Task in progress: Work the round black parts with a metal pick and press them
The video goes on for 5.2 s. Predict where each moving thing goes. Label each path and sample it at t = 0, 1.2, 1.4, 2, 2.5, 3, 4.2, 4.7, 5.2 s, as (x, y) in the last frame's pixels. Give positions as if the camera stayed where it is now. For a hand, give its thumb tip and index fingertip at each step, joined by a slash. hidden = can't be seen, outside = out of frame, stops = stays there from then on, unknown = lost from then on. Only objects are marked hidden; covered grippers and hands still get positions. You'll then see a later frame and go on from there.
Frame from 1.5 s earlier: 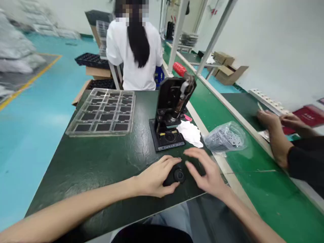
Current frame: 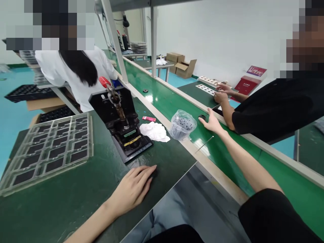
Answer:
thin metal pick: (205, 144) (210, 153) (198, 150) (145, 141) (146, 167) (146, 170) hidden (146, 163) (145, 170)
left hand: (155, 181)/(162, 169) (152, 187)/(149, 171) (153, 188)/(149, 173) (153, 189)/(149, 172) (153, 189)/(148, 172) (153, 188)/(149, 172) (153, 191)/(147, 178) (149, 189)/(146, 174) (152, 190)/(148, 174)
right hand: (206, 119)/(212, 109) (214, 156)/(217, 154) (209, 149)/(211, 146) (156, 138)/(157, 137) (164, 175)/(163, 174) (164, 176)/(161, 175) (169, 162)/(161, 159) (172, 156)/(164, 151) (170, 167)/(164, 162)

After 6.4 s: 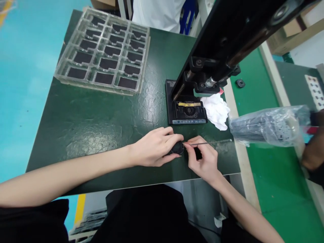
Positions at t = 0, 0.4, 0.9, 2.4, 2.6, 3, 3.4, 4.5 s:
round black part: (177, 147) (175, 147) (176, 147) (187, 109) (187, 109) (187, 109) (187, 109) hidden
thin metal pick: (208, 142) (289, 167) (272, 170) hidden (286, 165) stops
left hand: (185, 156)/(187, 140) (186, 164)/(186, 139) (179, 160)/(196, 138) (184, 120)/(173, 110) (185, 121)/(175, 112) (186, 120)/(176, 114) (185, 119)/(176, 116) (180, 114)/(173, 112)
right hand: (192, 148)/(193, 149) (246, 156)/(246, 153) (250, 162)/(240, 157) outside/(320, 59) unknown

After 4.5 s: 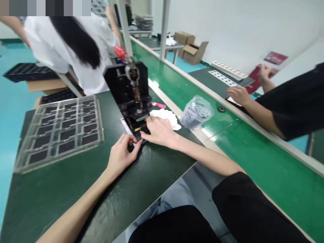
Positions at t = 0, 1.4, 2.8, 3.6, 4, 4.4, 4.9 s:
thin metal pick: (223, 130) (223, 130) (235, 135) (160, 122) (164, 141) (171, 147) (168, 152)
left hand: (146, 141)/(141, 143) (152, 154)/(152, 152) (167, 170)/(165, 153) (165, 168)/(165, 155) (165, 167)/(165, 155) stops

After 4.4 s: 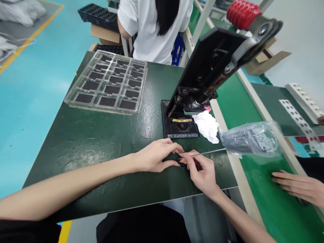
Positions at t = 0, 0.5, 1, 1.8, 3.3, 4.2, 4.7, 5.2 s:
thin metal pick: (204, 153) (199, 156) (205, 151) (205, 150) (174, 140) (204, 142) (228, 158) (204, 155)
right hand: (193, 157)/(188, 159) (189, 160)/(186, 160) (192, 156)/(188, 158) (215, 159)/(214, 150) (196, 150)/(192, 148) (212, 148)/(210, 146) (222, 163)/(218, 147) (201, 158)/(199, 159)

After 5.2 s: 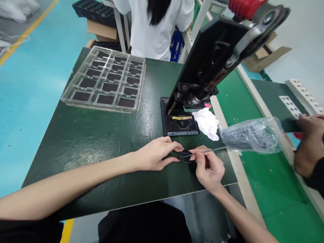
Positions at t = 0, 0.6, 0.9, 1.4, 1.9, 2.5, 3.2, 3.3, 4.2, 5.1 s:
round black part: (185, 157) (179, 158) (179, 157) (179, 157) (178, 158) (179, 157) (178, 157) (178, 157) (176, 157) (171, 154)
thin metal pick: (204, 152) (210, 151) (201, 150) (202, 153) (219, 119) (201, 116) (199, 152) (199, 151) (192, 154) (227, 182)
left hand: (184, 161)/(187, 151) (188, 166)/(188, 151) (187, 166)/(188, 152) (188, 166)/(188, 151) (187, 166)/(188, 152) (186, 166)/(188, 151) (187, 165)/(188, 151) (187, 166)/(187, 151) (186, 164)/(186, 149) (186, 164)/(184, 146)
right hand: (201, 155)/(199, 156) (207, 154)/(204, 153) (196, 155)/(191, 153) (196, 156)/(192, 155) (211, 123)/(206, 120) (200, 120)/(196, 120) (194, 155)/(190, 154) (195, 155)/(191, 154) (185, 157)/(184, 157) (225, 170)/(223, 164)

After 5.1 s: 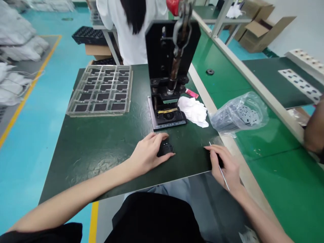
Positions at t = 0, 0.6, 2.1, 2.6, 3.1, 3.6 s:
round black part: (165, 148) (164, 117) (166, 114) stops
thin metal pick: (219, 166) (216, 168) (212, 170) (213, 168) (217, 165) (189, 143)
press lever with red handle: (174, 6) (174, 6) (177, 45) (167, 79) (165, 52) (163, 30)
left hand: (178, 154)/(173, 137) (177, 125)/(175, 111) (196, 8)/(185, 28) (191, 79)/(200, 82) unknown
right hand: (218, 155)/(213, 150) (214, 158)/(212, 152) (211, 159)/(209, 152) (212, 158)/(211, 150) (215, 155)/(212, 146) (195, 129)/(192, 126)

